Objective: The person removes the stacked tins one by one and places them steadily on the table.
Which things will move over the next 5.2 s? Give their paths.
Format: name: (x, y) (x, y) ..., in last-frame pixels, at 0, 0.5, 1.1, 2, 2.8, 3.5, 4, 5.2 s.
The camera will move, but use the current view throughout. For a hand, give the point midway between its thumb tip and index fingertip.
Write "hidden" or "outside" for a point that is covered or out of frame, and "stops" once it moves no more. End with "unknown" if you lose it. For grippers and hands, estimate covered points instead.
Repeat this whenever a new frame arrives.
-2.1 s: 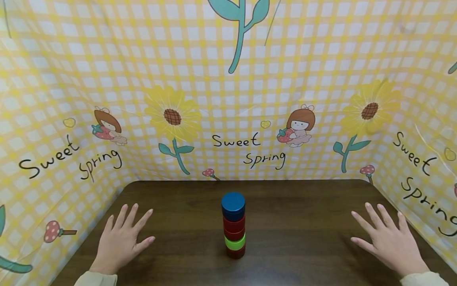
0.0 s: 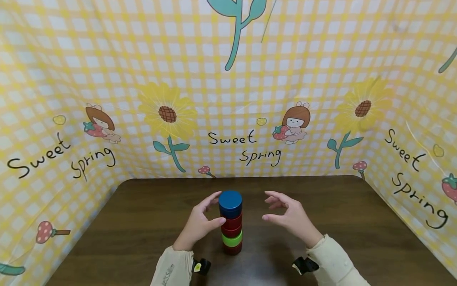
blue round tin: (231, 203) (231, 203) (230, 203) (241, 200) (260, 200) (279, 205) (284, 210) (284, 225)
left hand: (218, 202) (223, 206) (226, 210) stops
right hand: (255, 202) (233, 201) (224, 200) (234, 198) (252, 198) (271, 204) (277, 209) (276, 222)

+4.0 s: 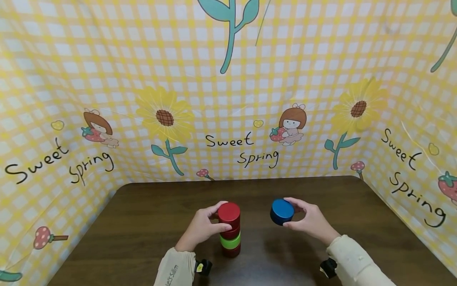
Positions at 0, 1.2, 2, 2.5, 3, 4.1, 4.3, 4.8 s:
blue round tin: (282, 211) (282, 226) (281, 236) stops
right hand: (274, 210) (274, 224) (273, 233) (272, 236) (272, 237) (275, 236) (278, 231) (272, 220)

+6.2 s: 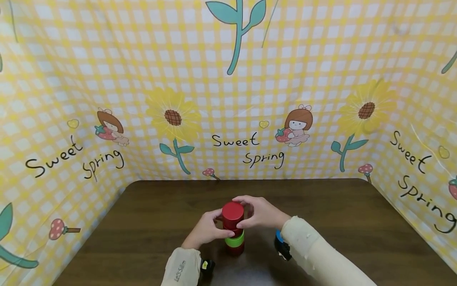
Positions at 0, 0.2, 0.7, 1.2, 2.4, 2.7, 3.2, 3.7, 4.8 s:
red round tin: (233, 214) (233, 214) (234, 214) (238, 213) (262, 214) (270, 215) (283, 222) (302, 220) (314, 230)
right hand: (226, 210) (226, 211) (226, 212) (229, 210) (253, 212) (261, 213) (274, 220) (292, 217) (305, 228)

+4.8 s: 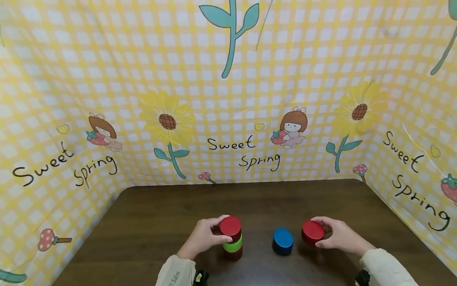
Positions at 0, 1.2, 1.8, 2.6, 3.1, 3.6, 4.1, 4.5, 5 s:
red round tin: (312, 232) (308, 237) (307, 237) (306, 238) stops
right hand: (303, 230) (301, 235) (300, 237) (299, 238) (298, 239) (299, 239) (300, 231) (292, 224) (281, 222)

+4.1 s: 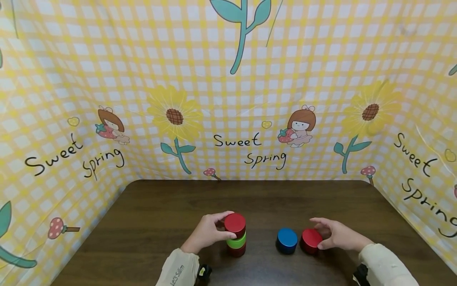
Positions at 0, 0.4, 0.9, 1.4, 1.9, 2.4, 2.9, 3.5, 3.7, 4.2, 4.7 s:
left hand: (229, 222) (228, 221) (227, 223) (224, 226) (226, 228) (228, 228) (228, 230) (229, 232) (229, 233) stops
right hand: (304, 231) (297, 223) (285, 221) (273, 221) (261, 221) (254, 223) (245, 224) (232, 220) (228, 220) stops

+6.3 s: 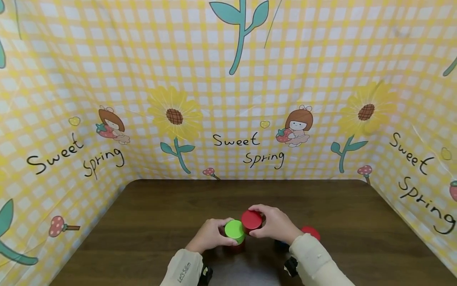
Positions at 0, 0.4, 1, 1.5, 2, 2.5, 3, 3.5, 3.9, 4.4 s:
red round tin: (251, 222) (261, 221) (274, 220) (285, 221) (295, 223) (307, 223) (317, 225) (331, 227) (338, 226) (338, 232)
right hand: (240, 220) (250, 218) (262, 217) (273, 218) (283, 221) (296, 221) (305, 222) (318, 225) (325, 223) (326, 228)

